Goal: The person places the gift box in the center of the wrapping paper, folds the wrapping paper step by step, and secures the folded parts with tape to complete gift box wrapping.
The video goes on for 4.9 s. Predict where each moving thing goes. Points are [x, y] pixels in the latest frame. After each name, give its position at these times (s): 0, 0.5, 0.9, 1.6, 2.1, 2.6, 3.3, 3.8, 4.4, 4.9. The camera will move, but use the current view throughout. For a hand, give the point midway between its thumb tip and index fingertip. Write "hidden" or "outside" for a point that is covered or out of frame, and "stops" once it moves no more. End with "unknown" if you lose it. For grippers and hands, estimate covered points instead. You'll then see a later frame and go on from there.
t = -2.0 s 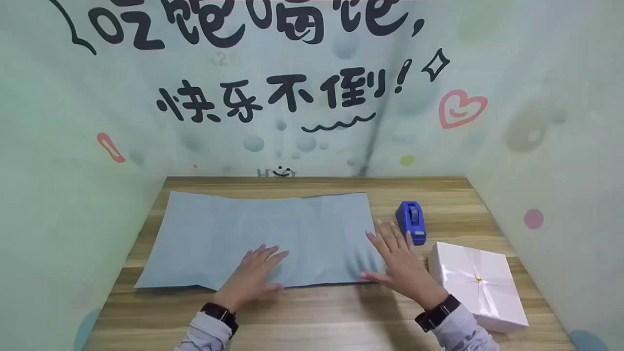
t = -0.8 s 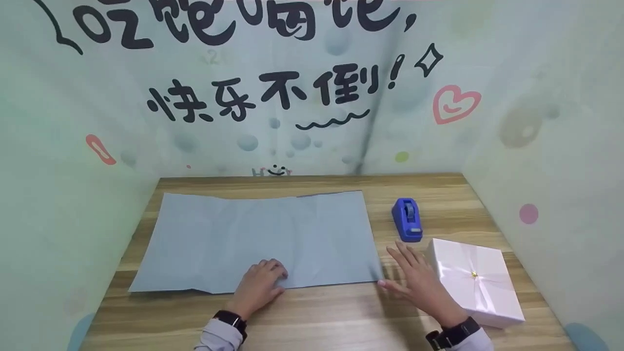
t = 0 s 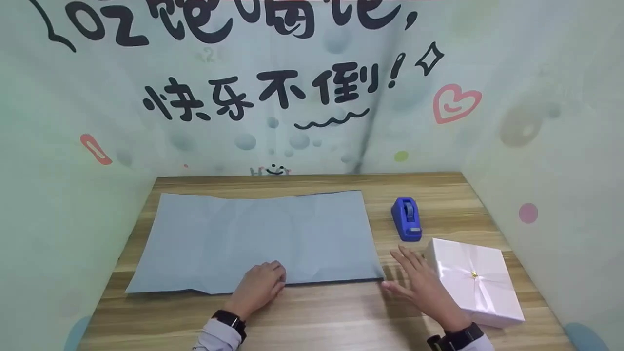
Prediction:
blue wrapping paper: [258, 242] [259, 243] [259, 242] [261, 248] [267, 264] [272, 273] stops
pale pink gift box with ribbon: [474, 281] [474, 281] [474, 281] [474, 281] [474, 281] [472, 281] [468, 279] [412, 255] [316, 259] [284, 260]
left hand: [281, 275] [283, 278] [278, 276] [280, 279] [287, 299] [291, 314] [297, 314] [310, 271] [284, 258] [251, 260]
right hand: [387, 260] [390, 261] [391, 263] [397, 265] [423, 260] [504, 275] [498, 282] [440, 256] [348, 254] [314, 257]

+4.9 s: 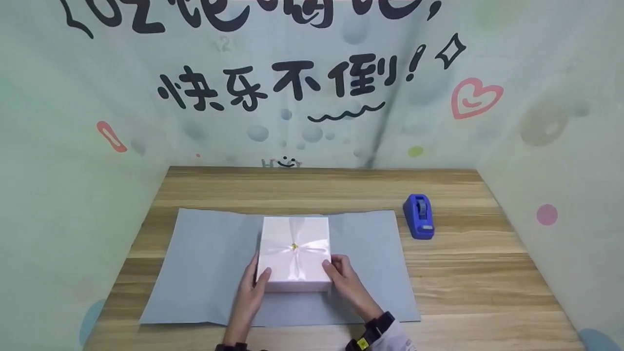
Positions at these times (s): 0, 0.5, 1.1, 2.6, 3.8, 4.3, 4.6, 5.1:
blue wrapping paper: [283, 268] [283, 268] [283, 268] [329, 273] [311, 273] [309, 273] [311, 272] [314, 273]
pale pink gift box with ribbon: [294, 253] [283, 252] [283, 252] [340, 258] stops
left hand: [262, 251] [249, 250] [248, 251] [305, 259] [308, 253] stops
right hand: [325, 251] [313, 252] [405, 250] [424, 229] [333, 258] [339, 235] [349, 244] [358, 244]

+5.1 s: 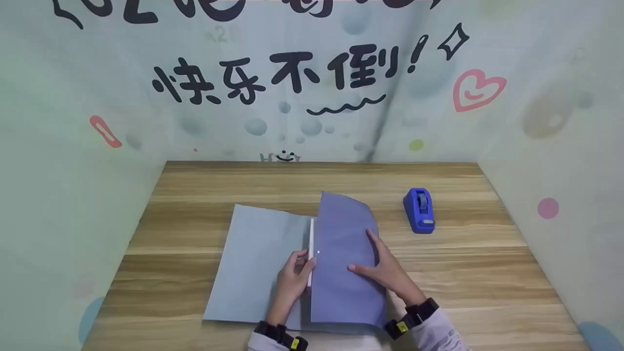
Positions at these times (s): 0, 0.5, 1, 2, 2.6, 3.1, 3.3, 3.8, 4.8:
blue wrapping paper: [314, 268] [314, 268] [312, 267] [313, 267] [312, 268] [316, 264] [335, 262] [338, 258] [342, 260]
left hand: [311, 249] [315, 250] [313, 248] [315, 249] [226, 266] [251, 251] [296, 242] [302, 233] [328, 249]
right hand: [358, 239] [357, 242] [325, 255] [330, 273] [330, 272] [329, 268] [328, 268] [339, 261] [365, 238]

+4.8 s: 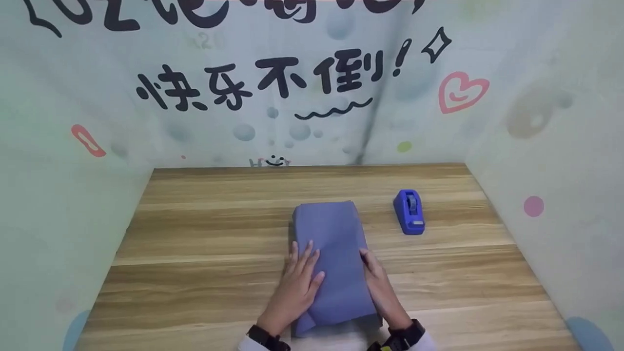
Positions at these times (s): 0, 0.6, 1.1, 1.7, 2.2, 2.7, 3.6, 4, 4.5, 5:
left hand: [318, 254] [312, 240] [308, 196] [309, 199] [308, 196] [300, 197] [304, 258] [301, 255] [303, 245] [304, 244]

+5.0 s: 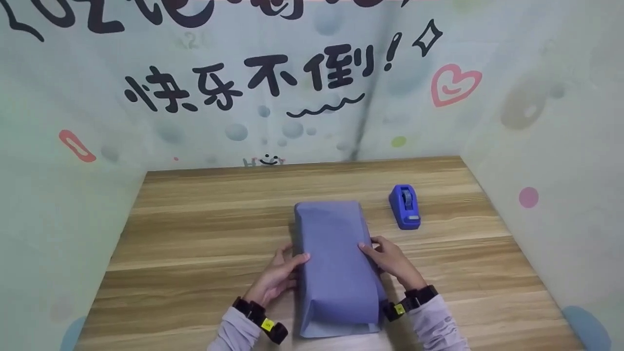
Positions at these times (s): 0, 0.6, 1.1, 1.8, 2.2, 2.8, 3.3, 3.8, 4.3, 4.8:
left hand: [299, 243] [296, 243] [298, 241] [336, 251] [339, 251] [347, 255] stops
right hand: [362, 236] [362, 241] [362, 242] [357, 239] [362, 248] [362, 252] [377, 235] [410, 210] [408, 208] [416, 202]

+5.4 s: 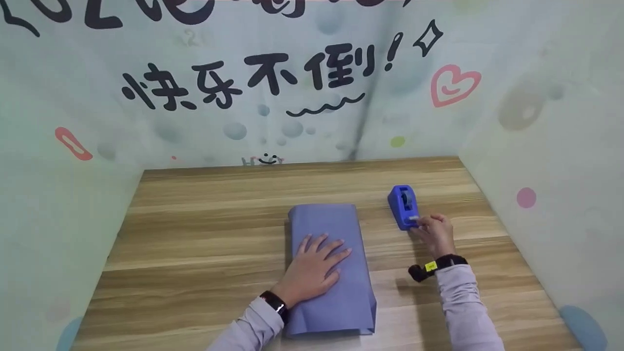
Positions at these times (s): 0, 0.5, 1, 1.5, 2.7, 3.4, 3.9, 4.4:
piece of clear tape: [414, 219] [416, 224] [416, 228] [377, 234] [357, 247] [361, 253] hidden hidden
right hand: [421, 212] [422, 219] [418, 222] [375, 230] [357, 239] [363, 250] [353, 265] [347, 256]

